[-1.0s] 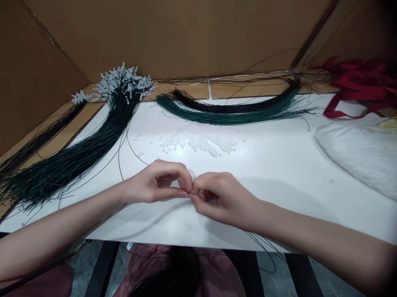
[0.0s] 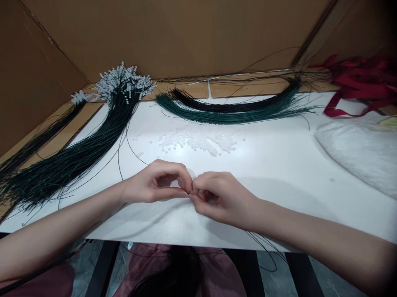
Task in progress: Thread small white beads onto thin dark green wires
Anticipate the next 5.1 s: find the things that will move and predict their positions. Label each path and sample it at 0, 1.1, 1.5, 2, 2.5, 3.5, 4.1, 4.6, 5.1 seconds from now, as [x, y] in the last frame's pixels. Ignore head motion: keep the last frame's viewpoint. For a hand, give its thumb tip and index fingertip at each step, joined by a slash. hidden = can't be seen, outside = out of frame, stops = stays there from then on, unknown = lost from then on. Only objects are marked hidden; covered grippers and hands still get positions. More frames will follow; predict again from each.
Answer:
left hand: [186, 195]/[189, 193] [186, 195]/[189, 194] [185, 196]/[189, 193] [186, 195]/[190, 189] [186, 195]/[189, 188] [185, 189]/[187, 185] [185, 187]/[187, 183] stops
right hand: [198, 199]/[211, 202] [199, 200]/[207, 206] [199, 200]/[208, 205] [197, 198]/[207, 205] [196, 199]/[202, 206] [196, 197]/[200, 204] stops

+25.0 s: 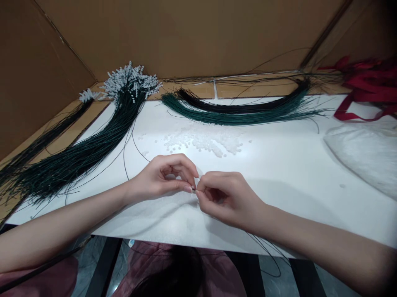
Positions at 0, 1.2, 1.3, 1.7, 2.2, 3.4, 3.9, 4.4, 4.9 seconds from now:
few thin dark green wires: [254, 237] [253, 237] [253, 237] [253, 236] [250, 235] [237, 215] [232, 209] [233, 211] [239, 215]
left hand: [194, 191]/[194, 179] [194, 191]/[195, 181] [193, 191]/[195, 180] [193, 190]/[195, 178] [194, 191]/[196, 179] [192, 175]/[193, 163] [187, 169]/[189, 160] [188, 138]/[189, 137] [197, 140]/[195, 142]
right hand: [202, 196]/[207, 204] [202, 194]/[206, 204] [201, 193]/[205, 204] [203, 195]/[208, 203] [202, 192]/[206, 201] [203, 180]/[200, 188] [193, 180]/[205, 186] [194, 180]/[200, 186] [195, 181]/[202, 186]

